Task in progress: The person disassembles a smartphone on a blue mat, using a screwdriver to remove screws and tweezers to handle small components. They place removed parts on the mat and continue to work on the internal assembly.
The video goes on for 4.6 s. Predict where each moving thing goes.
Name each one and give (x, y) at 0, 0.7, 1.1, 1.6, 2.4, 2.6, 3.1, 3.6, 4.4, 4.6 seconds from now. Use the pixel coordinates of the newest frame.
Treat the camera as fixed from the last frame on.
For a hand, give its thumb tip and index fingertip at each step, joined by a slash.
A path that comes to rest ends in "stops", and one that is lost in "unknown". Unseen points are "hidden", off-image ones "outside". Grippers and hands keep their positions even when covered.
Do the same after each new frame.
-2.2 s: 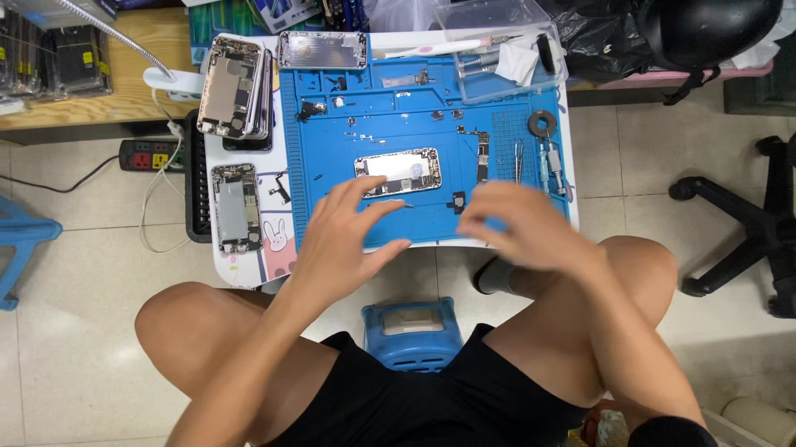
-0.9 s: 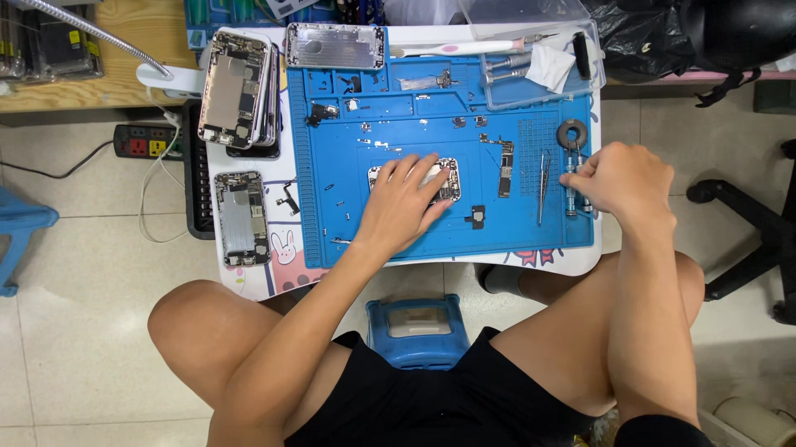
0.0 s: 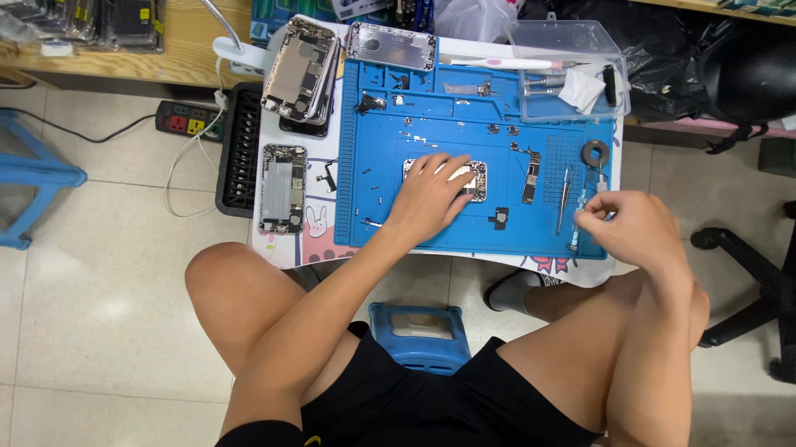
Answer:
light blue precision screwdriver: (578, 219) (570, 168) (570, 164) (554, 163) (536, 164) (530, 176) (524, 177) (526, 174) (518, 152) (515, 154)
left hand: (469, 194)/(472, 177) (391, 124)/(389, 117) (380, 121)/(390, 117) (376, 124)/(384, 121) (458, 170)/(467, 171) (461, 173)/(471, 173) (459, 172)/(468, 173) (461, 173)/(470, 163) (474, 194)/(474, 177) (473, 196)/(473, 177)
right hand: (587, 217)/(588, 235) (575, 155)/(580, 166) (577, 166)/(573, 171) (564, 164)/(560, 164) (513, 153)/(514, 151) (503, 166)/(502, 168) (496, 167)/(495, 169) (501, 165)/(499, 167) (498, 146)/(499, 157) (495, 149)/(497, 159)

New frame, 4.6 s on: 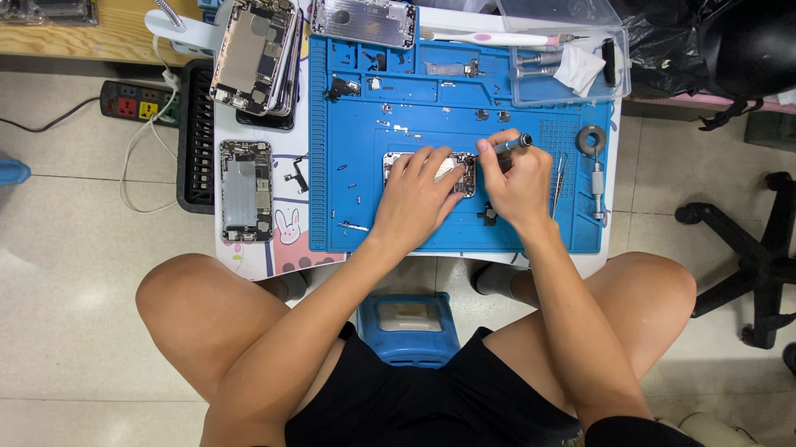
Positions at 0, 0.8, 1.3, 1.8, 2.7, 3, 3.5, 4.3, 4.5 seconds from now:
right hand: (484, 140)/(486, 152) (477, 139)/(482, 150) (476, 145)/(515, 103) (482, 140)/(489, 118) (487, 138)/(481, 128) (484, 137)/(482, 123) (486, 141)/(487, 137) (485, 148)/(484, 132) (489, 143)/(492, 139)

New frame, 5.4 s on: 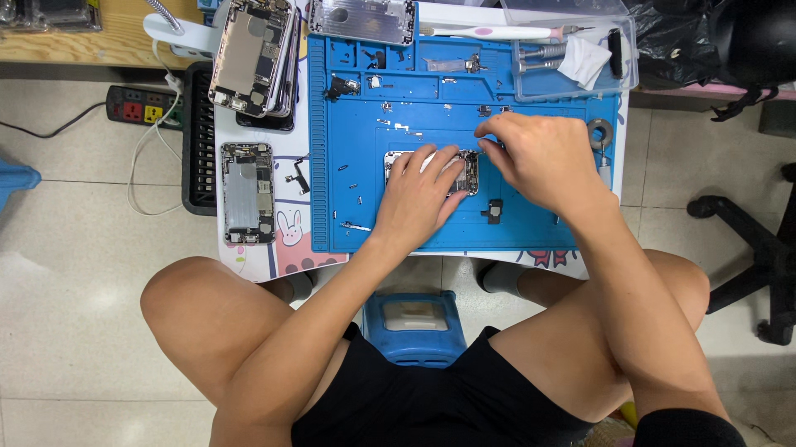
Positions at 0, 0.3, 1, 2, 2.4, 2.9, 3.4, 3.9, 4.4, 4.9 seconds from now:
light blue precision screwdriver: hidden hidden (506, 146) (595, 92) (597, 92) (588, 97) (567, 103) (568, 105) (553, 112) (562, 152)
left hand: (465, 191)/(460, 166) (464, 192)/(460, 165) (464, 191)/(462, 165) (410, 128)/(409, 119) (366, 114)/(371, 103) (354, 118)/(367, 101) (362, 102)/(361, 103) (359, 128)/(358, 128) (357, 135)/(359, 136) (422, 155)/(423, 166)
right hand: (487, 137)/(485, 134) (486, 140)/(483, 133) (486, 137)/(485, 121) (599, 75)/(596, 83) (595, 77)/(594, 85) (577, 87)/(577, 92) (563, 92)/(562, 99) (561, 95)/(558, 100) (553, 101)/(547, 102) (542, 140)/(549, 144)

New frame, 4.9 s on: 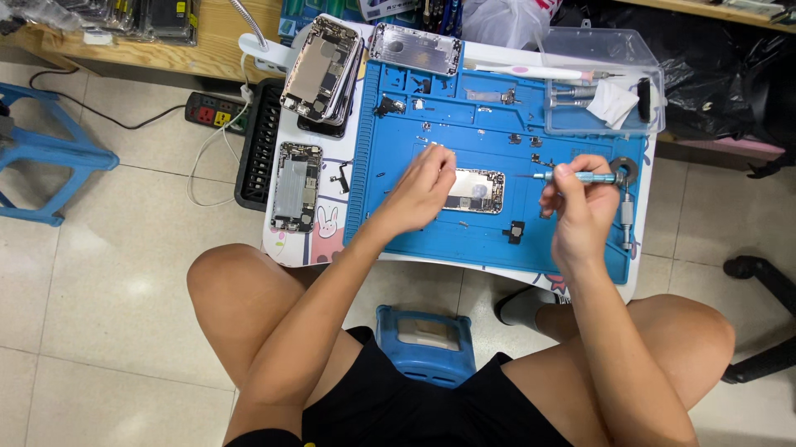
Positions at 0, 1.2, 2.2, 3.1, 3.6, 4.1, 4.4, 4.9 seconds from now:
light blue precision screwdriver: (580, 178) (537, 189) (532, 187) (587, 158) (572, 156) (551, 171) (542, 174) (539, 173)
left hand: (451, 168)/(451, 179) (469, 181)/(481, 186) (471, 183)/(490, 187) (481, 194)/(484, 187) (480, 207)/(487, 199) (494, 215)/(494, 191) stops
right hand: (562, 165)/(568, 170) (511, 181)/(513, 183) (506, 178)/(502, 182) (569, 151)/(565, 154) (540, 155)/(539, 152) (528, 169)/(529, 173) (520, 172)/(523, 176) (519, 170)/(522, 174)

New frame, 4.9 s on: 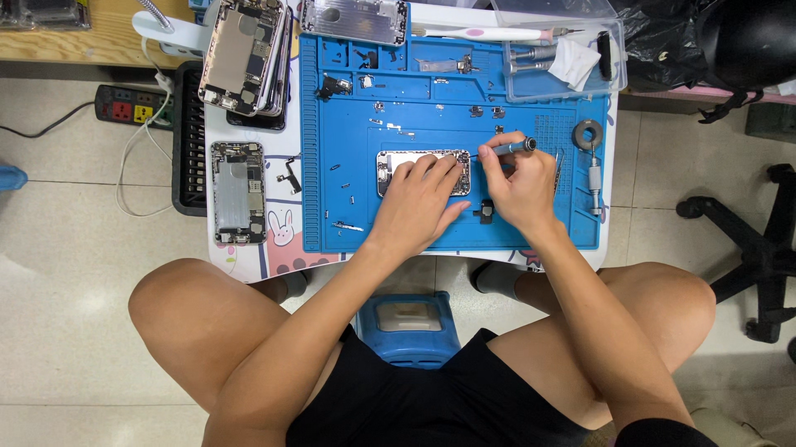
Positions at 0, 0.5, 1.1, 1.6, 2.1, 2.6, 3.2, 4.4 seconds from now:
right hand: (486, 148)/(489, 151) (482, 149)/(487, 152) (473, 149)/(490, 112) (484, 129)/(475, 124) (479, 129)/(474, 123) (479, 131)/(472, 116) (484, 133)/(484, 121) (479, 144)/(481, 138)

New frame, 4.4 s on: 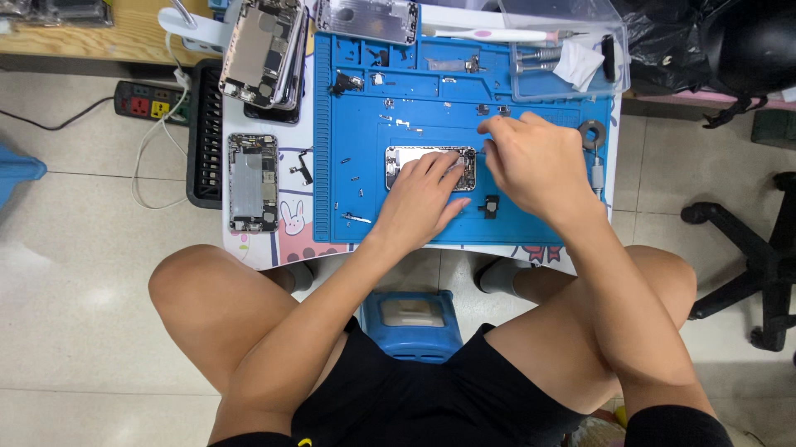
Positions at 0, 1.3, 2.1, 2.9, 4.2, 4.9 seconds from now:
right hand: (486, 140)/(488, 135) (491, 139)/(493, 135) (491, 140)/(491, 136) (495, 134)/(499, 138) (488, 141)/(484, 126) (549, 150)/(547, 143)

